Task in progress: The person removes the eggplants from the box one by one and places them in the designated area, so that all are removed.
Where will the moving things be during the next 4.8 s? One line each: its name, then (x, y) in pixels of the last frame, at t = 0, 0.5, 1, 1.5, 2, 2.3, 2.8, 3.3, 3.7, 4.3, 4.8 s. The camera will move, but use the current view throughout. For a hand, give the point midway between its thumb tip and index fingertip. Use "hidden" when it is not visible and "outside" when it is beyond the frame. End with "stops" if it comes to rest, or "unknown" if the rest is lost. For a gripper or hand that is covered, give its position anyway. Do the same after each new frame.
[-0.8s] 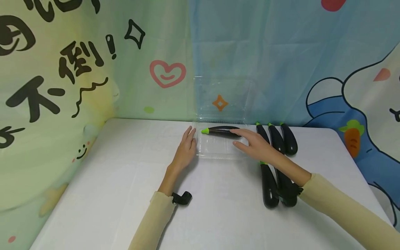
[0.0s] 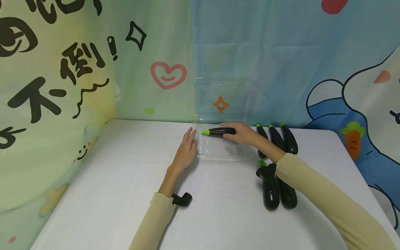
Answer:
dark purple eggplant with green stem: (224, 132) (224, 132) (224, 132) (224, 132) (222, 134) (221, 134) (222, 135) (225, 136) (224, 137) (239, 141) (261, 148)
right hand: (226, 130) (224, 130) (223, 130) (223, 130) (221, 132) (221, 133) (222, 133) (224, 132) (226, 134) (241, 139) (264, 146)

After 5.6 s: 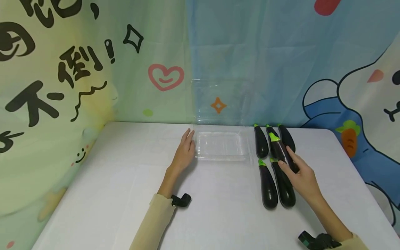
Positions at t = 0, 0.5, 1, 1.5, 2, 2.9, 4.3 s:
dark purple eggplant with green stem: (284, 154) (298, 165) (300, 171) (302, 177) (300, 179) stops
right hand: (286, 153) (300, 158) (302, 164) (305, 168) (303, 171) stops

